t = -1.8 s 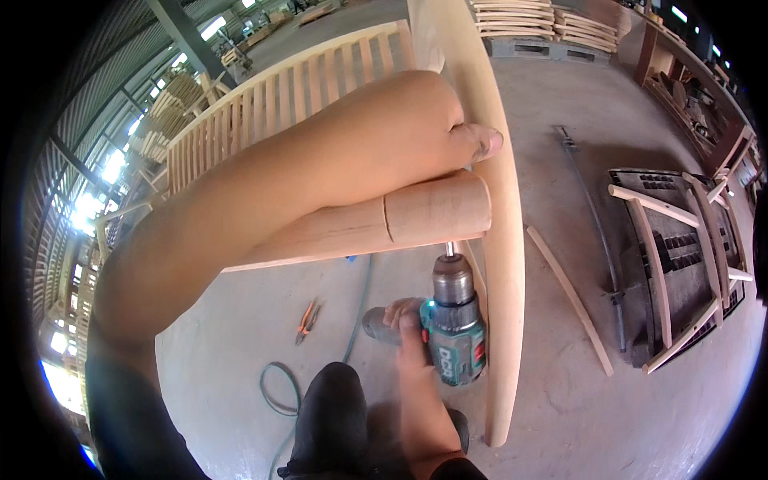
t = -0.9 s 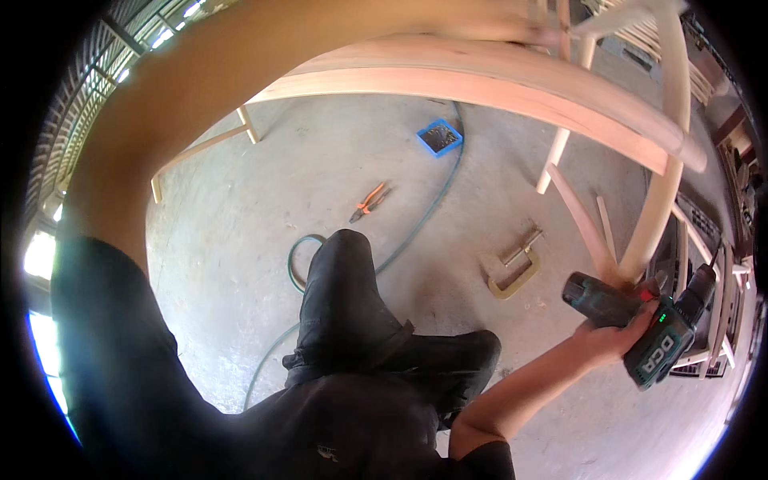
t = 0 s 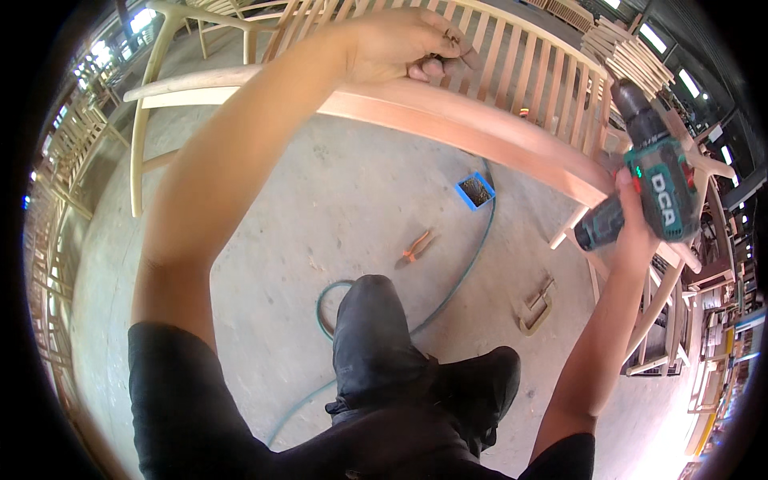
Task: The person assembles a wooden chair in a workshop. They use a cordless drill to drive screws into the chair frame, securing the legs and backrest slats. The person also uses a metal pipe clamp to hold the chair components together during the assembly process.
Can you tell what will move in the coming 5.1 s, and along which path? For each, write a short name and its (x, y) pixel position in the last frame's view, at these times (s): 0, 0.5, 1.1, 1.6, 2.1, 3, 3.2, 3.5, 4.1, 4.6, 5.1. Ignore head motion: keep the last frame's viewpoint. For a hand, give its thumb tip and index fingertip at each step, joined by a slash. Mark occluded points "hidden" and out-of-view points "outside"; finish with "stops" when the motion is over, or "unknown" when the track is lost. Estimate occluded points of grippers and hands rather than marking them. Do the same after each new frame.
teal DCA cordless drill: (654, 182) (645, 166) (645, 160) (655, 180) (657, 192) (372, 44) (365, 45) (364, 52) (211, 34) (200, 25) (178, 43)
left hand: (458, 53)/(472, 57) (384, 3)/outside outside (411, 24)/(418, 25) (283, 30)/(296, 20) (276, 31)/(269, 26) (275, 36)/(269, 29) (207, 53)/(213, 44) (167, 50)/(171, 50) (169, 46)/(176, 39) (169, 47)/(176, 43)
right hand: (628, 169)/(643, 157) (618, 160)/(631, 147) (621, 147)/(641, 134) (630, 174)/(642, 163) (633, 189)/(643, 179) (337, 66)/(364, 50) (328, 66)/(354, 47) (331, 70)/(353, 53) (199, 58)/(213, 38) (190, 43)/(206, 25) (172, 59)/(177, 44)

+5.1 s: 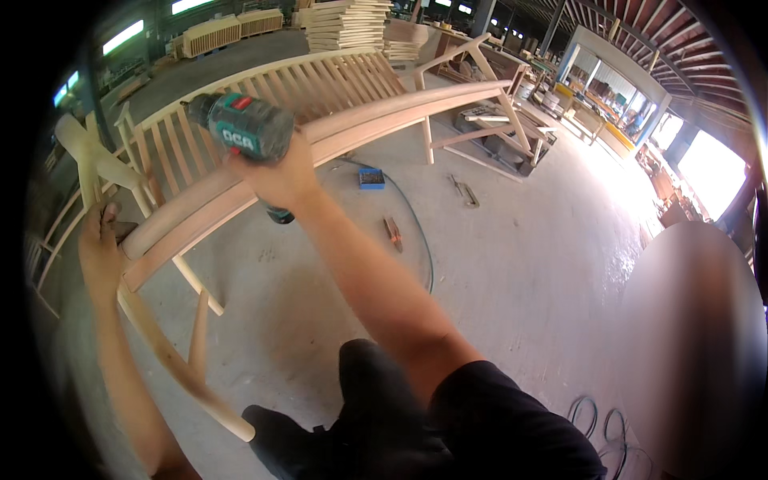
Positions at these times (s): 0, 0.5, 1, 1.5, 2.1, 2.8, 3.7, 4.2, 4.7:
teal DCA cordless drill: (250, 132) (265, 150) (290, 136) (263, 184) (234, 221) (239, 226) (219, 255) (282, 319) (249, 352)
long wood screw: hidden hidden hidden hidden (155, 200) (152, 206) (139, 194) (244, 167) (201, 271)
left hand: (114, 215)/(118, 206) (134, 225)/(139, 216) (163, 190)/(171, 187) (147, 181)/(162, 182) (150, 189)/(161, 195) (153, 203)/(157, 202) (145, 197)/(151, 178) (162, 191)/(173, 191) (161, 180)/(170, 187)
right hand: (239, 160)/(243, 136) (250, 180)/(254, 160) (268, 163)/(277, 142) (240, 223)/(243, 191) (220, 259)/(220, 228) (221, 268)/(222, 244) (192, 290)/(192, 268) (246, 330)/(244, 294) (230, 349)/(235, 346)

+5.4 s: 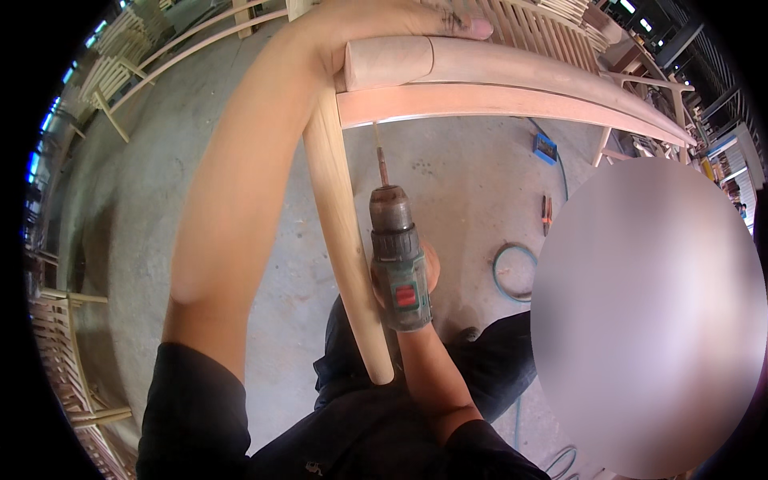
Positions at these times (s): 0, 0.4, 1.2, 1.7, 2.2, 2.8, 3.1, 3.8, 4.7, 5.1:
teal DCA cordless drill: (398, 264) (396, 257) (396, 265) (398, 265) (391, 268) (394, 261) (398, 280) (395, 286) (395, 288) (398, 278)
long wood screw: (377, 134) (376, 138) (376, 150) (376, 152) (365, 150) (368, 156) hidden hidden hidden hidden
left hand: (495, 29)/(472, 49) (499, 31)/(474, 53) (477, 42)/(459, 44) (480, 43)/(460, 43) (463, 31)/(457, 33) (494, 45)/(479, 51) (506, 89)/(499, 80) (494, 146)/(487, 97) (514, 111)/(486, 90) (509, 106)/(487, 87)
right hand: (399, 249)/(389, 245) (385, 242)/(395, 226) (391, 242)/(390, 232) (384, 247)/(391, 231) (380, 247)/(388, 227) (382, 235)/(391, 217) (376, 250)/(387, 238) (369, 261)/(384, 247) (369, 261)/(380, 246) (373, 244)/(391, 233)

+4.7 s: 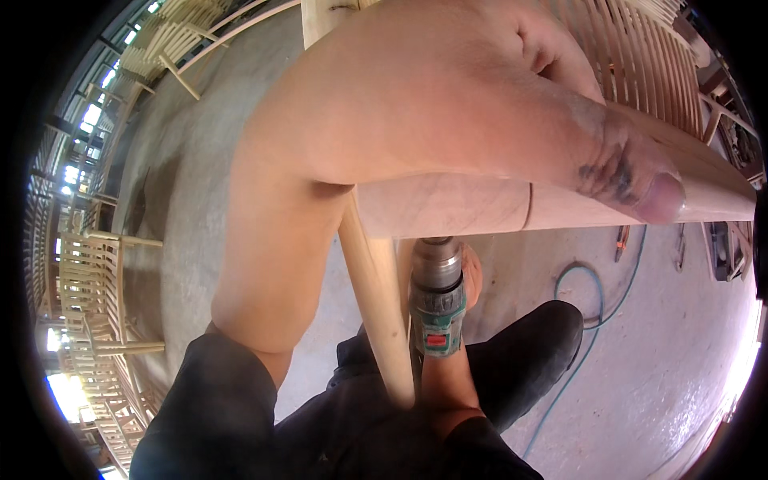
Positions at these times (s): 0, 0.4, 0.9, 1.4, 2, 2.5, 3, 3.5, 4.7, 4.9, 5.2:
teal DCA cordless drill: (438, 302) (440, 298) (441, 290) (457, 302) (622, 382) hidden hidden hidden hidden hidden hidden
left hand: (611, 165)/(576, 110) (606, 153)/(578, 104) (611, 167)/(587, 115) (563, 60)/(420, 50) (493, 48)/(392, 51) (330, 48)/(308, 72) (177, 59)/(169, 48) unknown
right hand: (417, 268)/(432, 254) (422, 256)/(443, 248) (432, 254)/(447, 239) (453, 269)/(470, 254) (625, 340)/(636, 331) unknown

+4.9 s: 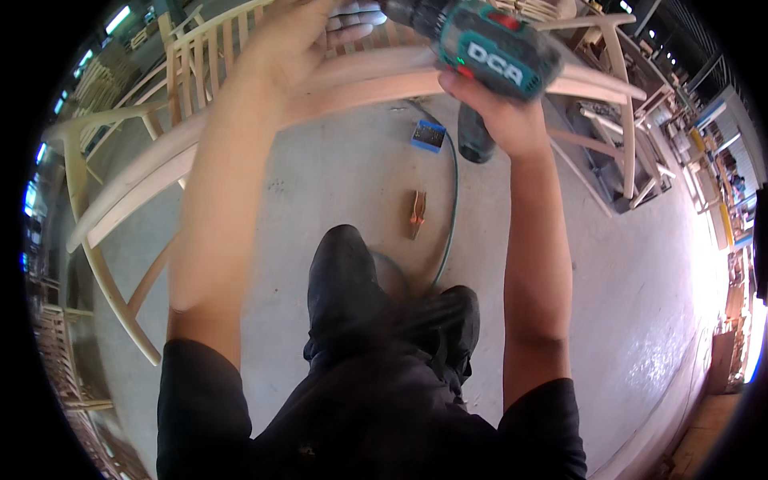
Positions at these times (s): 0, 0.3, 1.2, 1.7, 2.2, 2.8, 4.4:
teal DCA cordless drill: (490, 53) (548, 112) (449, 202) (389, 168) (382, 175) (385, 198) (384, 184)
long wood screw: (362, 22) (380, 44) (426, 106) (377, 70) (369, 74) (368, 92) hidden
left hand: outside (362, 96)/(336, 20) (320, 71)/outside (312, 68)/(328, 2) (311, 76)/(325, 11) (319, 93)/(329, 26) (363, 83)/(364, 26)
right hand: (446, 81)/(455, 51) (497, 100)/(503, 83) (419, 209)/(424, 193) (369, 170)/(374, 156) (365, 179)/(362, 163) (365, 187)/(367, 173) (363, 184)/(368, 173)

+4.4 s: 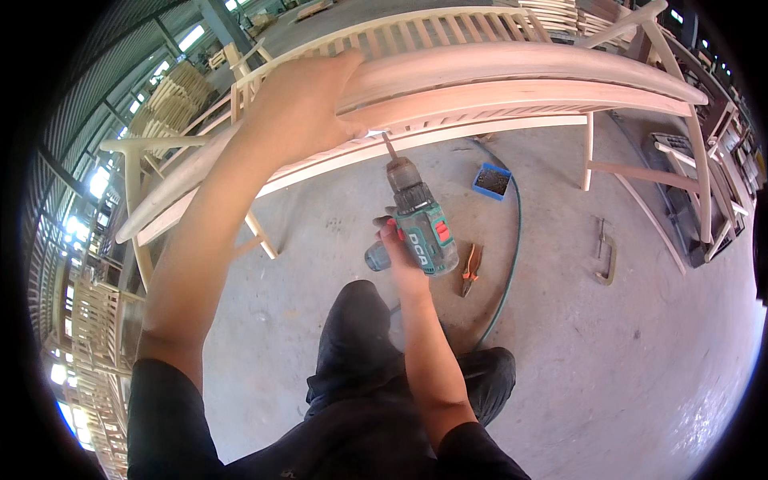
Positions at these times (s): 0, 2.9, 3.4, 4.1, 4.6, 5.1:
teal DCA cordless drill: (419, 230) (530, 355) (530, 355) (536, 337) (431, 290) (428, 263)
long wood screw: hidden (568, 330) (562, 323) (571, 299) (396, 165) (399, 139)
right hand: (386, 230)/(393, 219) (560, 323)/(559, 324) (562, 337)/(563, 336) (529, 350)/(546, 336) (412, 278)/(424, 262) (433, 240)/(419, 248)

